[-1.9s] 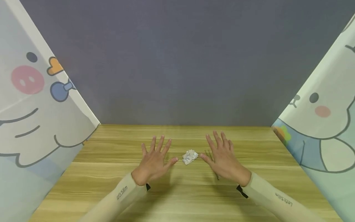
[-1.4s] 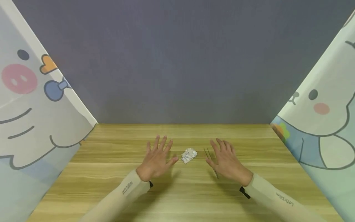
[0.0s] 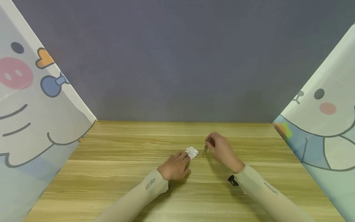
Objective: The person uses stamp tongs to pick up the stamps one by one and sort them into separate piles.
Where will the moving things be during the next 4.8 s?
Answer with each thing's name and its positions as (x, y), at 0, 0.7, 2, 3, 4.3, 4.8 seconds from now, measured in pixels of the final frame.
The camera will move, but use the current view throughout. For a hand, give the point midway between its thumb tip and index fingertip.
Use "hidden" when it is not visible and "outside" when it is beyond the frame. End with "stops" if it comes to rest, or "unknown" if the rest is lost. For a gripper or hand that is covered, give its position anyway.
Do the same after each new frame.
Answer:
metal stamp tongs: (206, 149) (201, 139) (202, 141) (217, 134) (221, 136) (205, 140)
small cream stamp: hidden (192, 149) (193, 149) (204, 142) (212, 145) (212, 145)
right hand: (206, 146) (197, 143) (198, 143) (213, 134) (216, 135) (200, 140)

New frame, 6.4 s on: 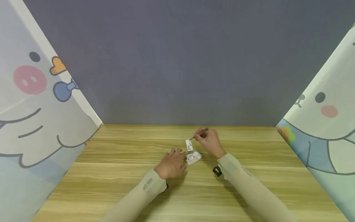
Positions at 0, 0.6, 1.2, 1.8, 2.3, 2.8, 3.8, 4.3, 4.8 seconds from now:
metal stamp tongs: (199, 134) (177, 135) (171, 137) (175, 136) (191, 133) (204, 142) (205, 143) (205, 138) (199, 136)
small white stamp: (189, 146) (171, 147) (165, 148) stops
small white stamp: hidden hidden hidden hidden hidden (192, 156) (194, 152) (193, 148) (187, 146)
left hand: (186, 163) (171, 159) (167, 161) (166, 162) (175, 161) (187, 165) (192, 171) (189, 168) (182, 164)
right hand: (194, 137) (173, 138) (167, 139) (172, 138) (188, 135) (201, 145) (202, 146) (202, 141) (196, 140)

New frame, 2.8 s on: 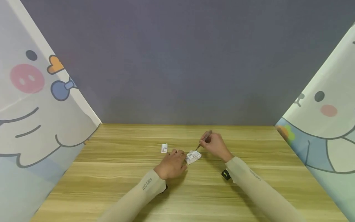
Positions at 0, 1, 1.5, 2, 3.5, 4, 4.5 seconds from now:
metal stamp tongs: (204, 141) (205, 142) (205, 137) (199, 135) (173, 135) (183, 133) (200, 139)
small white stamp: (191, 155) (193, 152) (193, 147) (187, 145) (166, 148) stops
left hand: (186, 164) (191, 170) (188, 167) (181, 163) (167, 162) (167, 159) (184, 164)
right hand: (201, 144) (202, 145) (202, 141) (195, 139) (170, 139) (180, 136) (198, 143)

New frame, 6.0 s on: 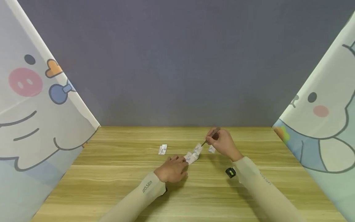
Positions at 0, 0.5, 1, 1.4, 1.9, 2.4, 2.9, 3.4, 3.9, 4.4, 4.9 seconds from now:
metal stamp tongs: (210, 137) (221, 137) (221, 137) (221, 137) (221, 134) (213, 135) (204, 146) (200, 147) (202, 144) (216, 136) (220, 137)
small cream stamp: (198, 149) (211, 149) (213, 149) (213, 149) (213, 149) (213, 149) (213, 149) (213, 149) (213, 149) (213, 149) hidden
small cream stamp: hidden hidden hidden hidden hidden hidden (190, 157) (190, 157) (191, 156) (204, 147) (212, 149)
left hand: (188, 173) (198, 164) (210, 164) (211, 165) (211, 162) (195, 162) (188, 169) (188, 173) (188, 173) (190, 168) (209, 162)
right hand: (207, 141) (219, 139) (219, 140) (220, 140) (219, 136) (211, 138) (202, 150) (197, 152) (199, 148) (213, 139) (218, 140)

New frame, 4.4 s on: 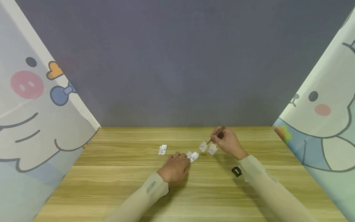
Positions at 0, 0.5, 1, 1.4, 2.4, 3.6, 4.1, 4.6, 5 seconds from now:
metal stamp tongs: (215, 136) (220, 137) (220, 138) (219, 134) (204, 145) (203, 137) (186, 135) (170, 137) (170, 137)
small cream stamp: (203, 147) (212, 149) stops
small white stamp: hidden hidden hidden hidden (194, 156) (192, 148) (177, 147) (163, 149) (163, 149)
left hand: (189, 169) (208, 162) (210, 164) (208, 161) (188, 169) (186, 168) (168, 160) (163, 160) (163, 162)
right hand: (213, 139) (217, 140) (218, 140) (218, 136) (201, 149) (200, 140) (182, 139) (167, 140) (167, 139)

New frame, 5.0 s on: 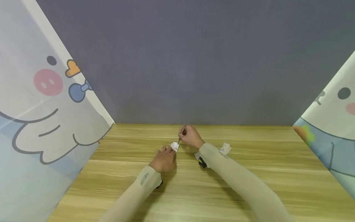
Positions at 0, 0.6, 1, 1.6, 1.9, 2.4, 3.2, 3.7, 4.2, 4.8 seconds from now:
metal stamp tongs: (181, 135) (198, 134) (216, 139) (214, 141) (214, 141) (217, 136) (191, 132) (182, 135) (181, 135) (203, 134)
small white stamp: hidden hidden (206, 153) (206, 153) (206, 152) (207, 147) (182, 144) (175, 146) stops
left hand: (174, 160) (183, 157) (201, 165) (203, 166) (203, 166) (202, 165) (176, 154) (173, 156) (174, 160) (179, 157)
right hand: (179, 137) (195, 136) (213, 143) (211, 144) (211, 143) (213, 139) (188, 134) (180, 136) (178, 138) (200, 137)

